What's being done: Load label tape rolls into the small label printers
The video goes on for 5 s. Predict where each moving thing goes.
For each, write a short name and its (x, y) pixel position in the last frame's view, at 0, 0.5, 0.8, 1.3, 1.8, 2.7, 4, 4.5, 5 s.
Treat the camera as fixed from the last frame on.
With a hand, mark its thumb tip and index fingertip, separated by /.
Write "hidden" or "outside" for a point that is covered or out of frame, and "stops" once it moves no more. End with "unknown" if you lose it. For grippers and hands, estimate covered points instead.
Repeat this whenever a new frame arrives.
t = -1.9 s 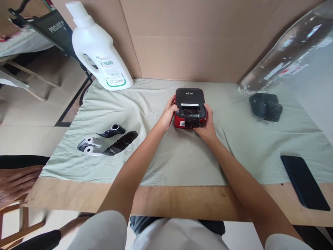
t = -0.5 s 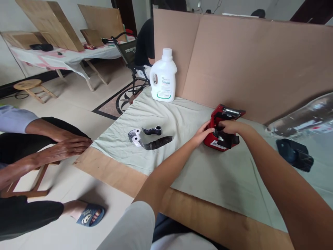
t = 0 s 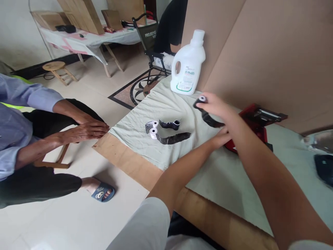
red and black label printer: (252, 135) (252, 134) (252, 133) (252, 135) (252, 139) (270, 137) (255, 132) (255, 135) (255, 135)
thin black label tape roll: (201, 101) (185, 106) (178, 107) stops
white roll with long black tape: (154, 133) (154, 133) (154, 135) (178, 126) (264, 121) (255, 126) (254, 136) (254, 148) (255, 154)
right hand: (198, 106)/(197, 103) (163, 114)/(164, 107) (155, 136)/(151, 137) (183, 132)/(184, 126) (267, 124)/(272, 125) (258, 127)/(257, 125) (280, 119)/(281, 118) (278, 131)/(279, 130) (271, 137)/(268, 125)

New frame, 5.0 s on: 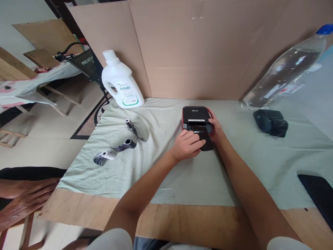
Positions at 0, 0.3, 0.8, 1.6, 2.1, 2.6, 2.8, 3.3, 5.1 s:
red and black label printer: (197, 121) (197, 121) (197, 121) (197, 122) (197, 123) (196, 122) (196, 124) (197, 124) (152, 109)
left hand: (198, 142)/(204, 141) (192, 132)/(193, 122) (186, 127)/(187, 123) (181, 128)/(185, 122) (183, 126)/(186, 122) (183, 125)/(186, 123) (182, 125)/(187, 122) (182, 126)/(186, 123) (141, 103)/(145, 105)
right hand: (207, 117)/(205, 106) (207, 117)/(202, 107) (207, 118)/(203, 108) (209, 117)/(203, 108) (208, 119)/(206, 109) (207, 119)/(205, 109) (208, 119)/(205, 111) (210, 119)/(206, 113) (147, 125)/(154, 105)

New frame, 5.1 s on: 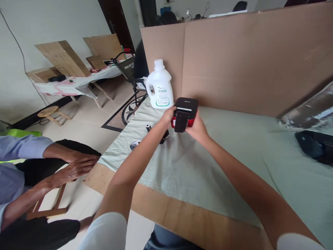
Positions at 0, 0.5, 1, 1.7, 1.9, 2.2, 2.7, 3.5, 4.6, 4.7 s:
red and black label printer: (185, 112) (164, 112) stops
small dark grey label printer: (316, 144) (316, 144) (316, 144) (316, 143) (308, 147) (252, 143) (220, 139) (221, 143) stops
left hand: (176, 105)/(178, 108) (157, 107)/(159, 107) (151, 104)/(150, 100) (226, 197)/(234, 184) (227, 198)/(234, 184) (226, 198)/(234, 185) (225, 200)/(232, 188) (212, 136)/(210, 132) (210, 138)/(210, 138) (212, 136)/(211, 138)
right hand: (180, 125)/(189, 109) (161, 120)/(167, 108) (172, 124)/(175, 114) (294, 145)/outside (289, 146)/(328, 143) (244, 142)/(262, 140) (210, 141)/(229, 135) (233, 134)/(228, 130) (230, 139)/(228, 131) (230, 138)/(229, 131)

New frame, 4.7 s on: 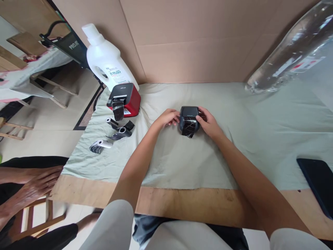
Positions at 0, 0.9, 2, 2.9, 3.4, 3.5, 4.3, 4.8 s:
black label tape roll with white core: (189, 126) (190, 125) (189, 116) (192, 114) (193, 101) (179, 98) (105, 155) (113, 153)
left hand: (180, 116)/(180, 118) (179, 116)/(179, 117) (175, 110)/(181, 103) (188, 115)/(192, 113) (192, 105)/(189, 102) (177, 99)/(178, 101) (113, 155)/(108, 148) (119, 154)/(116, 148)
right hand: (195, 115)/(196, 106) (196, 116)/(198, 104) (196, 116)/(196, 104) (199, 115)/(200, 103) (202, 114)/(200, 105) (207, 112)/(203, 104) (208, 110)/(204, 107) (206, 110)/(204, 107)

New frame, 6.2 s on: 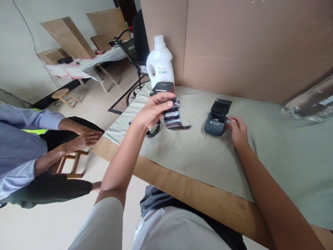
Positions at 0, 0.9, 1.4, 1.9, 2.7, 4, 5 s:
thin black label tape roll: (169, 106) (219, 115) (217, 117) (217, 120) (216, 129) stops
left hand: (176, 99)/(173, 97) (222, 137)/(217, 133) (220, 136)/(216, 139) (219, 136)/(215, 138) (214, 141)/(215, 140) stops
right hand: (230, 119)/(229, 117) (226, 117)/(220, 112) (219, 117)/(216, 113) (217, 118)/(220, 115) (219, 121)/(223, 120) (212, 120)/(215, 112) (210, 121)/(210, 114)

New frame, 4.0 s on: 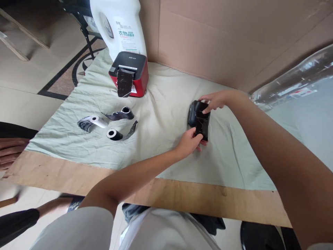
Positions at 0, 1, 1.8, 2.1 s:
right hand: (196, 111)/(198, 101) (194, 112)/(193, 103) (202, 117)/(203, 106) (201, 115)/(200, 105)

